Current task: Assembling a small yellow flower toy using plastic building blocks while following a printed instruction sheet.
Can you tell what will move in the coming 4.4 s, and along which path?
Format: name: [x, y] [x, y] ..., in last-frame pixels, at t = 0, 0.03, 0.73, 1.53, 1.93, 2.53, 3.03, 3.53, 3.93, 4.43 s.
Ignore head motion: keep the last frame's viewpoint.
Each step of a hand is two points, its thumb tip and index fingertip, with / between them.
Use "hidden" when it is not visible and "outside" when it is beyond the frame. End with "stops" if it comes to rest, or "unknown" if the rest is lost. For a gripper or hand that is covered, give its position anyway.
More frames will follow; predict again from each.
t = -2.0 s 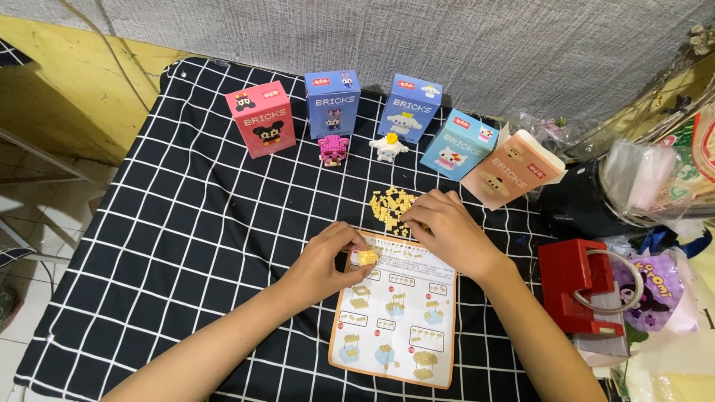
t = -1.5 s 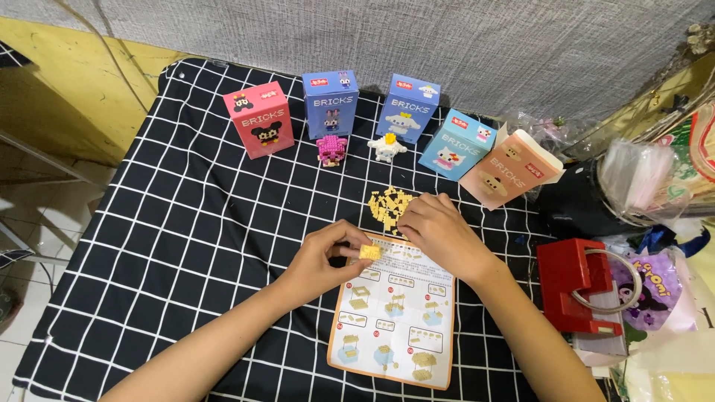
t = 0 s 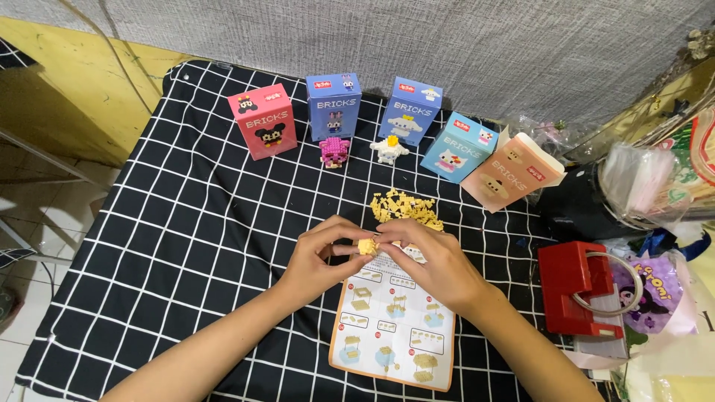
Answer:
partly built yellow brick toy: [366, 247] [366, 246] [368, 246] [367, 248] [370, 254] [370, 248] [373, 253] [376, 250] [378, 261] [384, 275]
left hand: [371, 259]/[373, 235] [371, 259]/[373, 234] [371, 258]/[373, 230] [371, 258]/[373, 231] [372, 263]/[377, 234] [370, 256]/[376, 230] [370, 263]/[377, 236] [374, 262]/[382, 231] [380, 271]/[388, 247] [383, 287]/[392, 273]
right hand: [387, 247]/[379, 236] [387, 247]/[379, 236] [385, 245]/[383, 232] [375, 247]/[387, 222] [379, 252]/[384, 222] [382, 251]/[385, 218] [385, 258]/[385, 222] [389, 253]/[384, 217] [440, 240]/[437, 238] [436, 239]/[431, 238]

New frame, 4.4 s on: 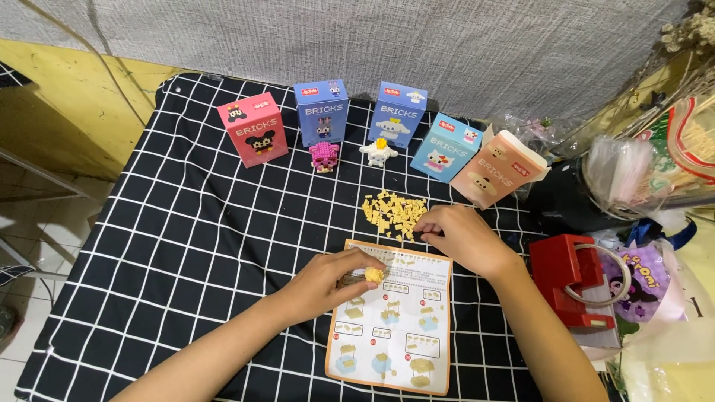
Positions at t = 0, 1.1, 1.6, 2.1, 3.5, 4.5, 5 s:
partly built yellow brick toy: [374, 275] [372, 271] [372, 271] [372, 274] [369, 274] [364, 256] [358, 251]
left hand: [374, 286]/[383, 272] [374, 283]/[381, 268] [371, 284]/[377, 270] [371, 290]/[375, 271] [369, 289]/[371, 271] [370, 270]/[372, 247] [366, 265]/[364, 241]
right hand: [426, 238]/[421, 237] [431, 216]/[425, 211] [435, 220]/[431, 212] [428, 217]/[424, 215] [438, 205]/[428, 198] [397, 229]/[390, 227] [376, 255]/[365, 256]

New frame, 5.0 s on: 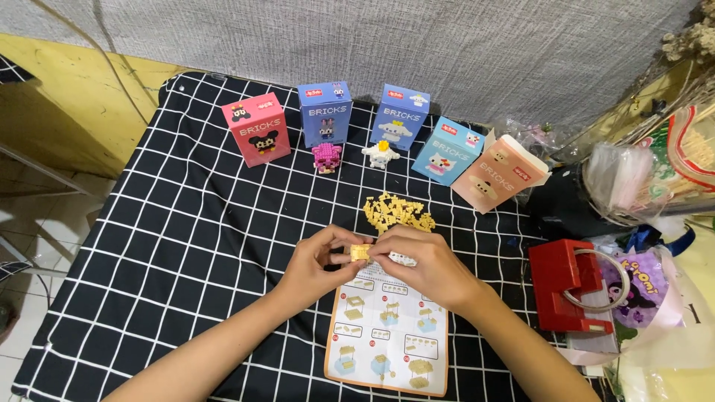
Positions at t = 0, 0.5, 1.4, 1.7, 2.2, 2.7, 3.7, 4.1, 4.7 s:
right hand: [378, 257]/[367, 257] [375, 255]/[367, 255] [378, 257]/[373, 250] [375, 254]/[373, 251] [376, 260]/[380, 252] [433, 202]/[426, 199] [431, 206]/[423, 208] [425, 207]/[424, 208] [424, 201]/[424, 203]

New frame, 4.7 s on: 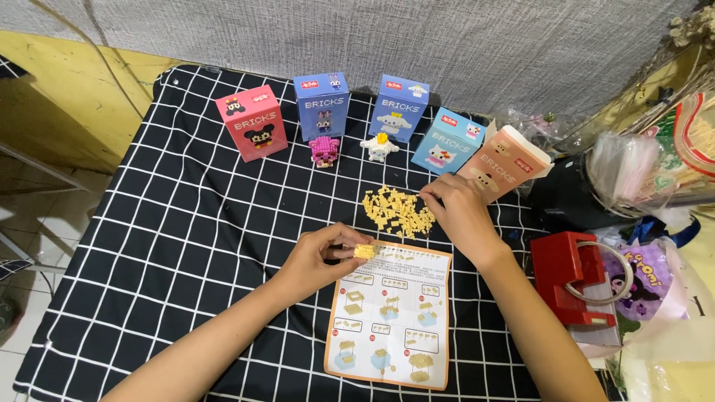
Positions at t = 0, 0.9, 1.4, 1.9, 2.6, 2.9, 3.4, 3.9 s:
partly built yellow brick toy: [364, 251] [362, 247] [360, 247] [358, 245] [355, 243] stops
right hand: [423, 194]/[423, 196] [395, 262]/[391, 261] [384, 257]/[388, 259] [372, 248]/[369, 248] [369, 245]/[366, 246] [372, 247]/[371, 239] [371, 245]/[365, 238] [365, 246]/[365, 231]

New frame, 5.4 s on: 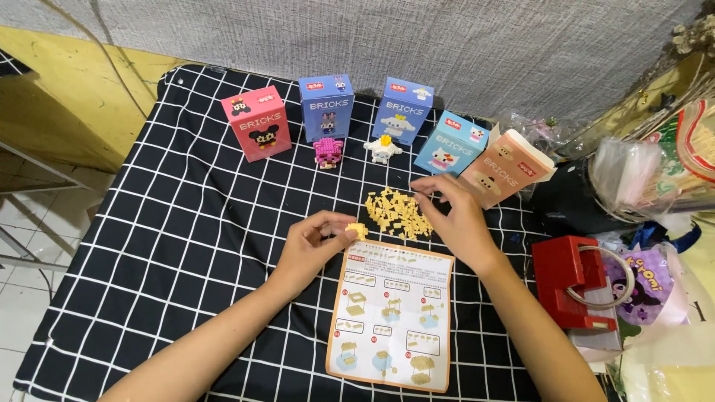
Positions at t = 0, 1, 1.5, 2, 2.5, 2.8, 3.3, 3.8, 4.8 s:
partly built yellow brick toy: [356, 230] [372, 257] stops
left hand: [357, 238]/[358, 218] [370, 266]/[371, 252] stops
right hand: [420, 198]/[412, 185] [412, 205]/[390, 192] [426, 207]/[414, 207] [417, 227]/[414, 230] [407, 224]/[405, 225] [424, 231]/[420, 231] [435, 231]/[428, 227] [441, 220]/[432, 223] [447, 220]/[439, 227]

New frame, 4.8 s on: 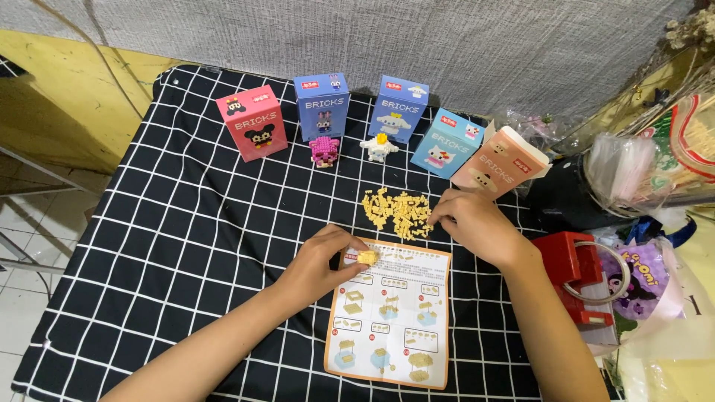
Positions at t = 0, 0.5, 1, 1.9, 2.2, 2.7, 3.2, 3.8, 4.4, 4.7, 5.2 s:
right hand: [443, 218]/[435, 225] [437, 217]/[426, 221] [429, 210]/[417, 210] [425, 206]/[418, 211] [415, 208]/[403, 209] [409, 215]/[399, 214] [414, 207]/[398, 203] [402, 220]/[383, 214] [389, 216]/[380, 211] [385, 219]/[384, 217] [391, 217]/[374, 213]

